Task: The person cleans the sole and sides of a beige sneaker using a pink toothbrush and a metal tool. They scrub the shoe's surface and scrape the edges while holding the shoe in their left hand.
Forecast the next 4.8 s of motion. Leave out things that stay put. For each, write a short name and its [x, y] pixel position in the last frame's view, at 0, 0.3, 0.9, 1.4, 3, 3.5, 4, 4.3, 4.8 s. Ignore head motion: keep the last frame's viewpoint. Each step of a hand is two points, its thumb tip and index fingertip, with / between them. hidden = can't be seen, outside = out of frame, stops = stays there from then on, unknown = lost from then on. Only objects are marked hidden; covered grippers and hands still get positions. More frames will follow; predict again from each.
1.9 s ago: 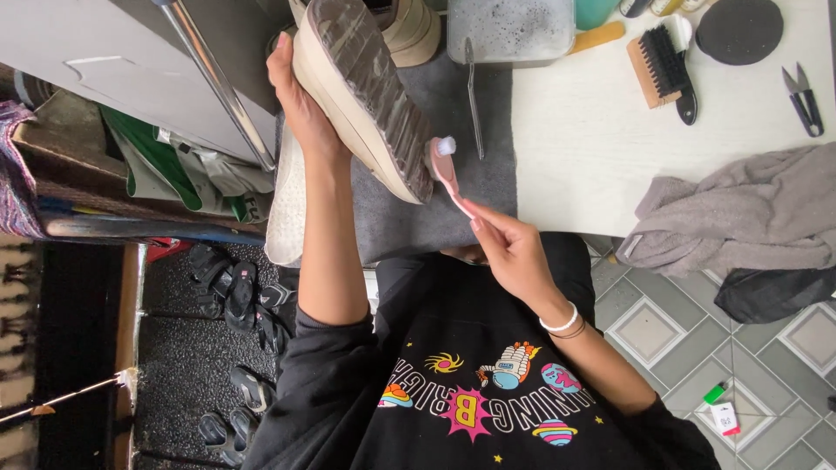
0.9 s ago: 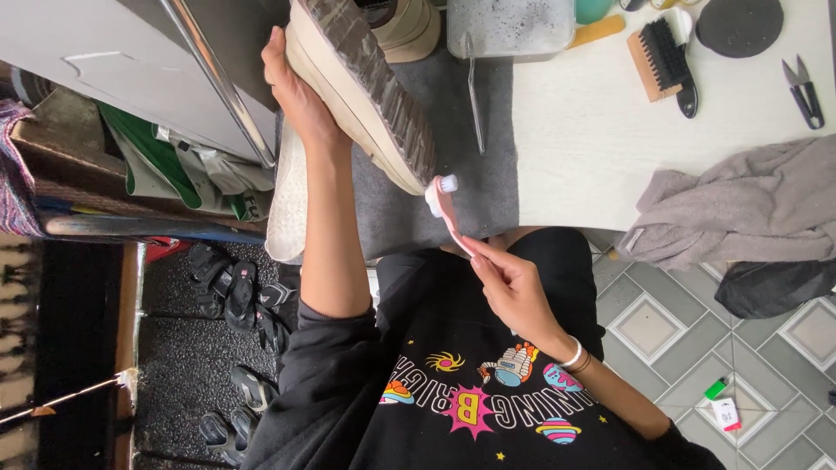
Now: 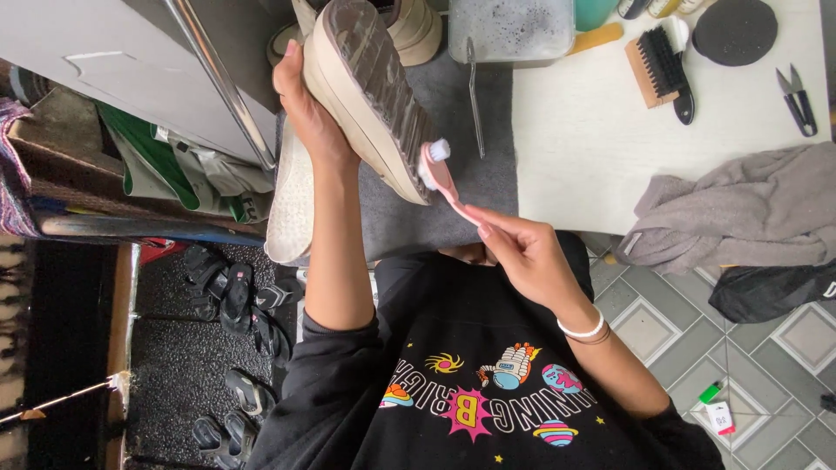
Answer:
beige sneaker with brown sole: [370, 99] [370, 101] [373, 106] [377, 108] [375, 118] [372, 116] [367, 120] [370, 121] [370, 127]
pink cleaning brush: [452, 196] [519, 130] [547, 100] [592, 85] [655, 54] [651, 14] outside outside outside
clear gray toothbrush: [474, 101] [474, 101] [474, 101] [474, 101] [474, 101] [474, 101] [474, 101] [474, 101] [529, 24]
left hand: [292, 53]/[316, 35] [290, 58]/[311, 57] [296, 63]/[311, 72] [299, 66]/[316, 79] [309, 56]/[326, 79] [305, 52]/[330, 67] [295, 78]/[324, 84] [302, 78]/[336, 65] [303, 86]/[340, 71]
right hand: [483, 232]/[466, 207] [540, 177]/[536, 150] [550, 151]/[556, 113] [598, 134]/[601, 98] [651, 102]/[677, 65] unknown

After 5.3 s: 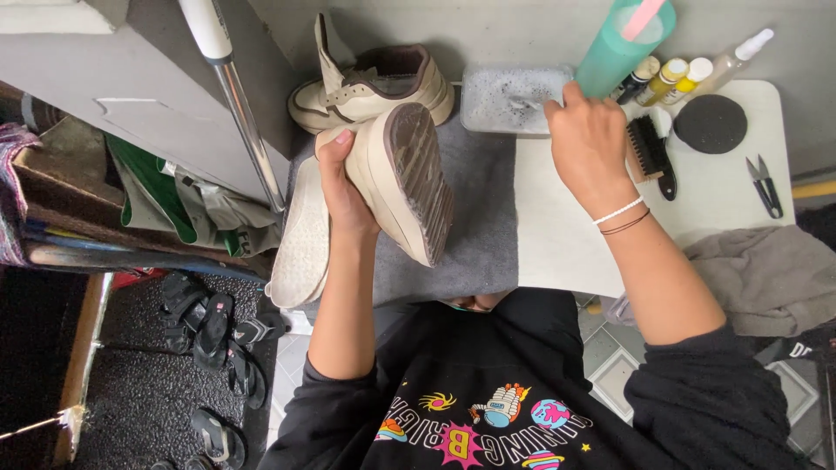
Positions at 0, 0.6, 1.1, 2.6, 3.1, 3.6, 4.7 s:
beige sneaker with brown sole: [398, 180] [429, 173] [416, 161] [428, 168] [466, 166] [475, 164] [489, 171]
clear gray toothbrush: [542, 107] [558, 111] [554, 132] [538, 130] [538, 137] [546, 123] [562, 111]
left hand: [344, 137]/[380, 117] [395, 110]/[400, 110] [370, 114]/[374, 121] [395, 109]/[393, 125] [440, 119]/[436, 153] [451, 123]/[435, 167] [467, 128]/[449, 170]
right hand: [579, 126]/[564, 127] [576, 127]/[569, 115] [560, 148]/[559, 120] [545, 166]/[543, 130] [617, 137]/[561, 126] [627, 112]/[570, 124] [637, 111]/[579, 117]

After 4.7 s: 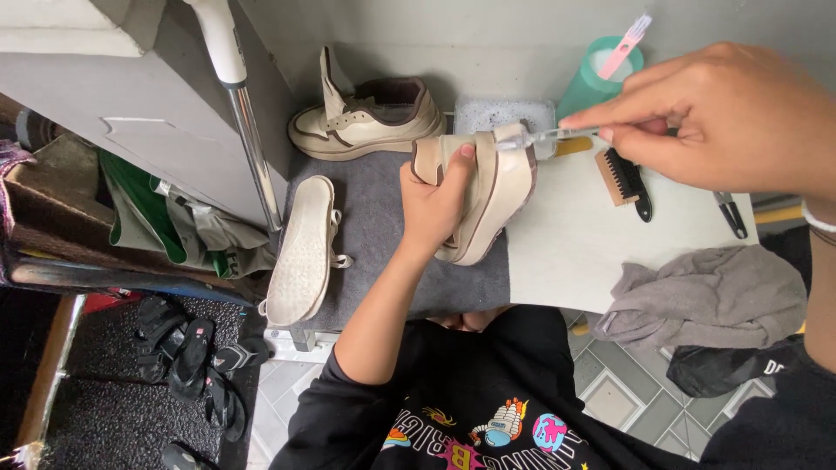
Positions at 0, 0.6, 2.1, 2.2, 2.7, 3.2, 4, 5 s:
beige sneaker with brown sole: [486, 189] [478, 186] [472, 184] [470, 180] [463, 178] [457, 178] stops
clear gray toothbrush: [555, 134] [555, 148] [542, 170] [542, 164] [526, 189] [523, 177] [518, 182] [514, 196]
left hand: [466, 149]/[449, 188] [458, 146]/[443, 183] [451, 140]/[441, 176] [447, 138]/[441, 172] [438, 132]/[433, 166] [432, 132]/[429, 161] [435, 134]/[425, 169] [433, 132]/[422, 167]
right hand: [619, 135]/[568, 141] [621, 137]/[570, 136] [606, 171]/[558, 157] [602, 179]/[553, 165] [586, 182]/[540, 169] [591, 181]/[535, 176] [599, 181]/[534, 175] [597, 192]/[529, 185]

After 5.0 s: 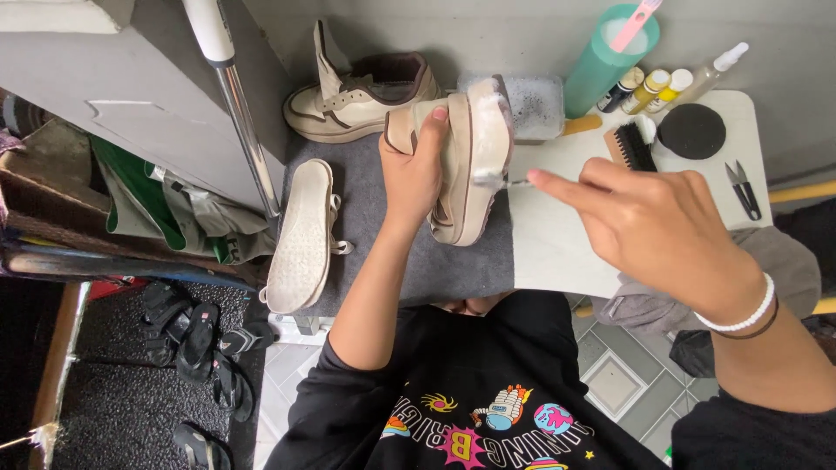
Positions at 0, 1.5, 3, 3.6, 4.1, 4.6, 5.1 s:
beige sneaker with brown sole: [462, 159] [456, 158] [469, 160] [485, 165] [500, 179] [512, 193] [490, 185]
clear gray toothbrush: [522, 181] [527, 183] [541, 173] [561, 146] [586, 134] [601, 127] [591, 142]
left hand: [437, 114]/[425, 151] [428, 110]/[416, 150] [440, 112]/[437, 147] [462, 123]/[456, 156] [481, 143]/[455, 187] [496, 161]/[461, 206] [473, 147]/[466, 180]
right hand: [611, 176]/[539, 169] [602, 198]/[533, 182] [621, 179]/[555, 165] [634, 160]/[571, 153] [654, 132]/[598, 122] [665, 132]/[600, 139] [654, 142]/[596, 139]

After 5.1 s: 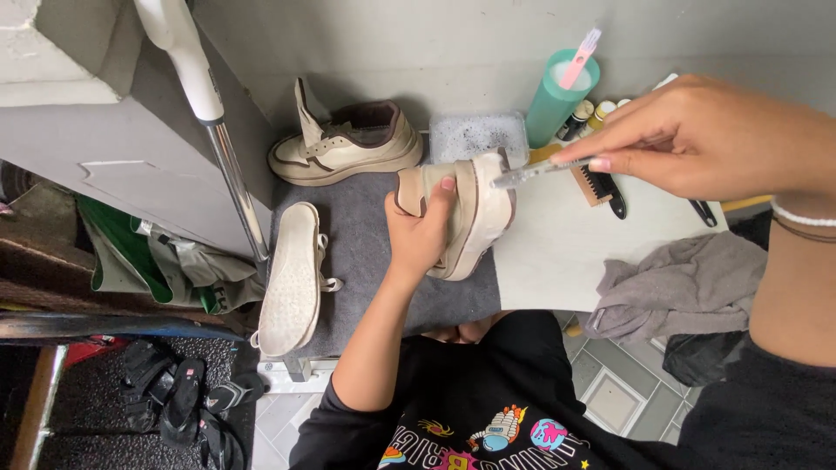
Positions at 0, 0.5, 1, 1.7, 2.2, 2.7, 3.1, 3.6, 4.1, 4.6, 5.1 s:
beige sneaker with brown sole: [465, 211] [450, 212] [440, 207] [427, 202] [413, 205] [403, 210] [403, 210] [404, 211] [395, 214] [401, 208] [404, 200]
clear gray toothbrush: [549, 167] [528, 170] [527, 186] [512, 180] [482, 177] [458, 188] [457, 190] [447, 203] [442, 226] [445, 229] [461, 203]
left hand: [446, 179]/[443, 209] [428, 178]/[425, 207] [415, 171]/[419, 189] [402, 166]/[412, 167] [380, 168]/[388, 160] [370, 164]/[366, 172] [368, 165]/[368, 169] [367, 158]/[365, 167] [356, 170]/[357, 181] [363, 156]/[363, 167] [367, 153]/[364, 168]
right hand: [602, 163]/[553, 164] [577, 167]/[529, 164] [571, 174]/[530, 168] [554, 177]/[516, 168] [519, 182]/[498, 163] [478, 213]/[462, 192] [472, 218]/[459, 196] [467, 222]/[456, 200] [462, 230]/[452, 209] [461, 241]/[449, 220] [467, 237]/[460, 212]

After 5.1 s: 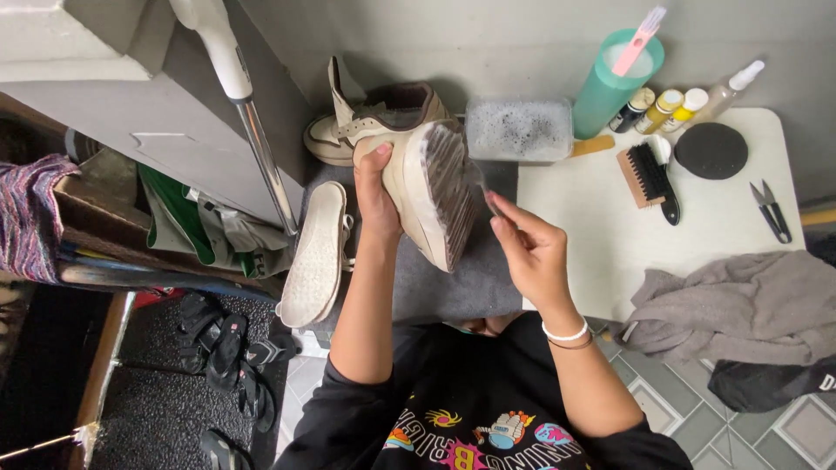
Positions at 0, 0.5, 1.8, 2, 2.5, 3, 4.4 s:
beige sneaker with brown sole: [425, 191] [435, 190] [452, 173] [448, 175] [453, 185] [430, 179] [431, 199]
clear gray toothbrush: [487, 197] [499, 221] [503, 245] [495, 245] [484, 230] [521, 218] [481, 220]
left hand: [390, 140]/[386, 154] [405, 138]/[399, 154] [418, 124]/[413, 151] [414, 125]/[413, 148] [421, 128]/[432, 142] [394, 132]/[387, 149] [399, 125]/[413, 149]
right hand: [490, 234]/[485, 207] [515, 237]/[501, 217] [565, 238]/[515, 229] [539, 243]/[505, 229] [530, 227]/[492, 223] [531, 244]/[523, 216] [488, 250]/[484, 223]

